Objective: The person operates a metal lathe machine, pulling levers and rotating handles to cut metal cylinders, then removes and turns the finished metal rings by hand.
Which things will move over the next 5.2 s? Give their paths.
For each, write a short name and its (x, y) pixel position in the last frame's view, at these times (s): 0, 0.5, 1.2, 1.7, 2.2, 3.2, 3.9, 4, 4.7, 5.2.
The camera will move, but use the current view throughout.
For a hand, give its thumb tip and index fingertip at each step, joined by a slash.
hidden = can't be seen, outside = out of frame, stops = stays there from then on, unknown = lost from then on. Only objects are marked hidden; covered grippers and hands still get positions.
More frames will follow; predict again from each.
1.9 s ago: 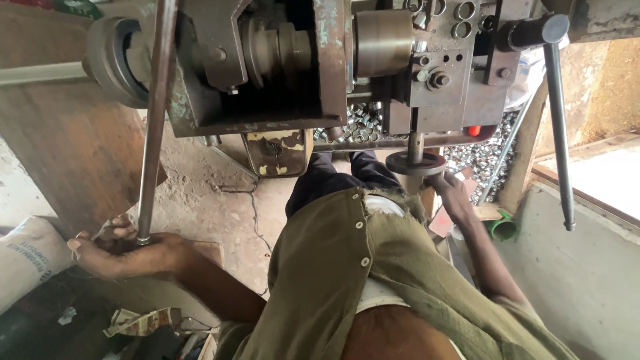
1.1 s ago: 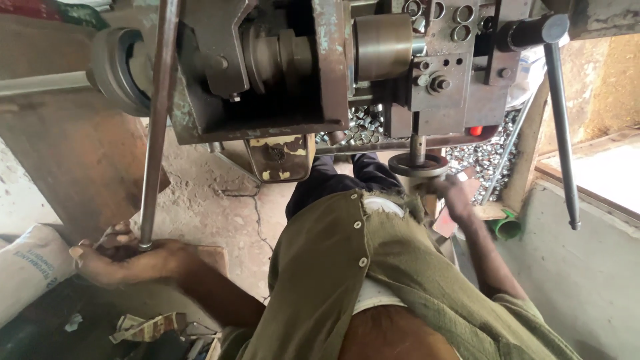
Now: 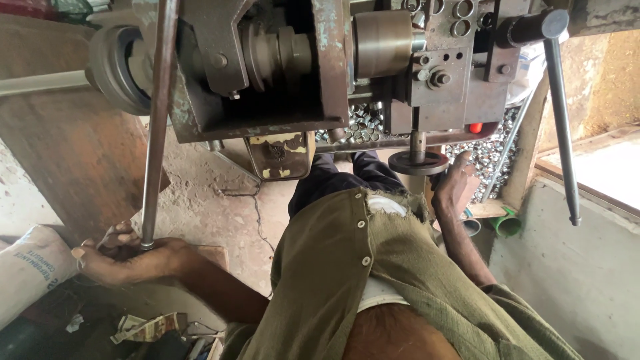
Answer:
left hand: (116, 245)/(82, 251) (120, 237)/(87, 244) (125, 242)/(113, 241) (93, 261)/(90, 233) (107, 259)/(92, 234) (127, 230)/(95, 245) (112, 252)/(91, 235) (135, 243)/(85, 245) (127, 234)/(90, 244) (124, 247)/(89, 245)
right hand: (470, 154)/(455, 163) (393, 166)/(396, 171) (408, 167)/(396, 162) (411, 170)/(410, 163) (472, 157)/(446, 168) (430, 186)/(416, 182) (399, 178)/(400, 174) (427, 176)/(423, 168) (472, 157)/(452, 165) (471, 152)/(466, 166)

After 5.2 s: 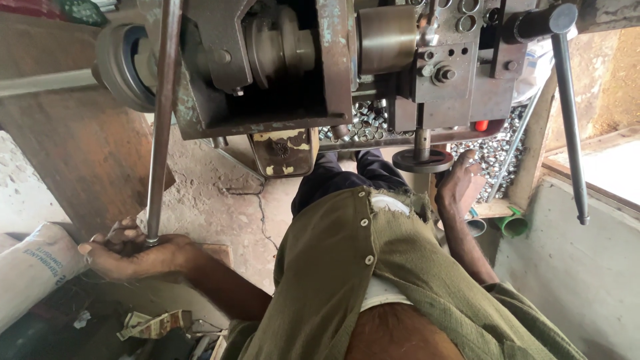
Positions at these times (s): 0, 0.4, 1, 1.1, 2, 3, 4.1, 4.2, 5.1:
long steel lever: (163, 112) (162, 110) (176, 116) (177, 116) (165, 116) (163, 112) (159, 113) (163, 113) (163, 118)
left hand: (124, 247)/(89, 245) (122, 237)/(88, 239) (144, 242)/(118, 245) (145, 241)/(118, 248) (120, 237)/(86, 244) (123, 232)/(89, 239) (123, 236)/(89, 243) (111, 242)/(88, 241) (124, 237)/(90, 247)
right hand: (472, 151)/(467, 166) (423, 160)/(419, 162) (424, 153)/(407, 151) (412, 162)/(399, 154) (469, 156)/(444, 159) (402, 168)/(400, 169) (426, 178)/(422, 172) (432, 170)/(425, 168) (471, 154)/(459, 167)

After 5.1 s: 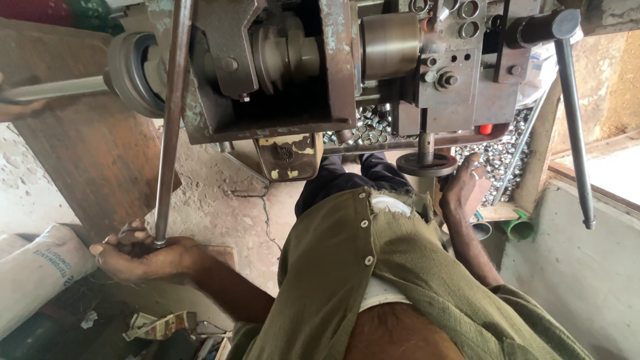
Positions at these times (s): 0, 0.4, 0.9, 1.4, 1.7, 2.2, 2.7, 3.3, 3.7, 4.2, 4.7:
long steel lever: (172, 118) (175, 119) (167, 121) (193, 108) (170, 102) (174, 105) (169, 105) (173, 103) (187, 104) (180, 100) (175, 105)
left hand: (133, 235)/(100, 244) (128, 229)/(97, 243) (135, 232)/(102, 254) (171, 236)/(132, 256) (110, 266)/(104, 238) (103, 259)/(118, 238) (98, 257)/(115, 238) (100, 249)/(111, 230) (163, 234)/(132, 250) (143, 240)/(122, 247) (100, 259)/(117, 238)
right hand: (477, 155)/(465, 168) (407, 173)/(407, 167) (407, 181)/(400, 165) (399, 164)/(401, 161) (424, 182)/(417, 171) (455, 162)/(430, 168) (482, 151)/(490, 158) (429, 172)/(422, 173) (407, 169)/(408, 172) (398, 181)/(391, 162) (414, 178)/(412, 162)

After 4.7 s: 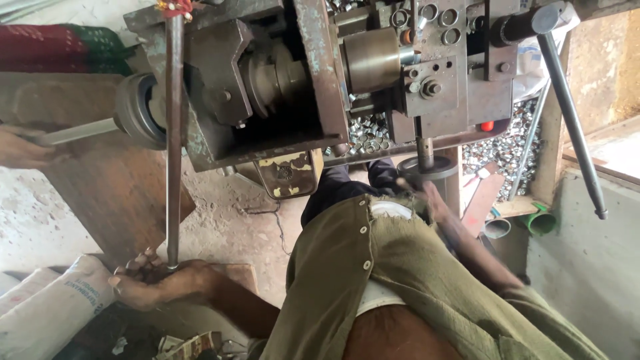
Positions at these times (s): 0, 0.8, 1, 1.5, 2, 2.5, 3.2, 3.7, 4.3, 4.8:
long steel lever: (174, 138) (172, 140) (171, 140) (171, 140) (180, 138) (182, 139) (177, 139) (173, 141) (171, 142) (179, 154)
left hand: (115, 285)/(130, 265) (115, 284)/(130, 264) (114, 285)/(133, 265) (118, 285)/(126, 261) (180, 249)/(140, 282) (160, 262)/(133, 278) (126, 279)/(122, 266) (141, 265)/(112, 276) (139, 256)/(109, 274) (125, 275)/(128, 260)
right hand: (411, 183)/(409, 168) (472, 156)/(486, 162) (458, 160)/(467, 163) (439, 184)/(431, 187) (413, 168)/(410, 167) (407, 176)/(402, 167) (441, 166)/(427, 175) (472, 158)/(468, 164) (473, 156)/(448, 170) (424, 168)/(422, 164)

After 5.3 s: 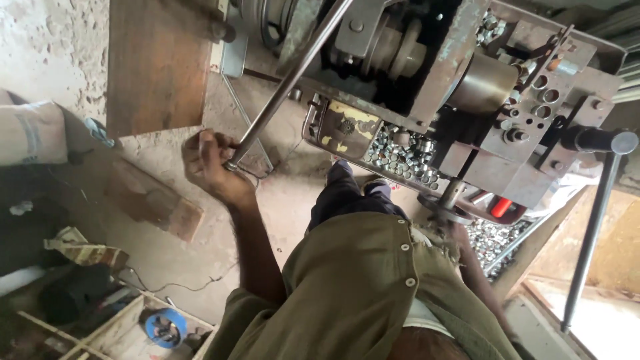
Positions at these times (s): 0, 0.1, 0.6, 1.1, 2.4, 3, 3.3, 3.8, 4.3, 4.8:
long steel lever: (292, 76) (280, 81) (297, 66) (300, 64) (326, 65) (327, 66) (329, 67) (331, 64) (336, 47) (342, 42)
round metal handwheel: (445, 208) (440, 202) (437, 201) (431, 197) (439, 204) stops
small shiny metal ring: hidden hidden hidden hidden hidden hidden hidden (570, 102) (599, 198) (592, 193)
left hand: (203, 134)/(207, 131) (207, 138)/(193, 128) (229, 122)/(165, 136) (233, 136)/(232, 123) (266, 159)/(266, 148) (267, 161)/(266, 148) (269, 160)/(271, 148) (270, 160)/(270, 147) (272, 158)/(269, 146) (278, 157)/(274, 146)
right hand: (435, 211)/(432, 202) (437, 221)/(444, 206) (436, 233)/(444, 211) (442, 245)/(448, 225) (546, 80)/(550, 76) (540, 73)/(546, 72) (540, 74)/(544, 75) (567, 107)/(569, 110) (585, 214)/(620, 193) (584, 211)/(609, 186)

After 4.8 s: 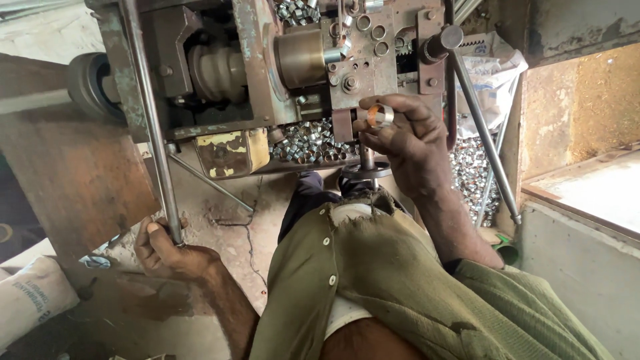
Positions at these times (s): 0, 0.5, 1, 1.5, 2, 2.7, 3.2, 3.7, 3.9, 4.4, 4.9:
small shiny metal ring: (380, 115) (380, 115) (378, 127) (376, 127) (384, 119) (377, 122) (372, 128) (394, 136) (395, 133) (397, 129) (382, 131)
right hand: (385, 132)/(387, 102) (383, 129)/(384, 97) (386, 134)/(385, 118) (389, 131)/(387, 120) (404, 114)/(396, 107) (392, 122)/(392, 114) (372, 144)/(389, 107) (406, 149)/(399, 118) (406, 143)/(400, 116) (405, 136)/(403, 111) (392, 137)/(391, 121)

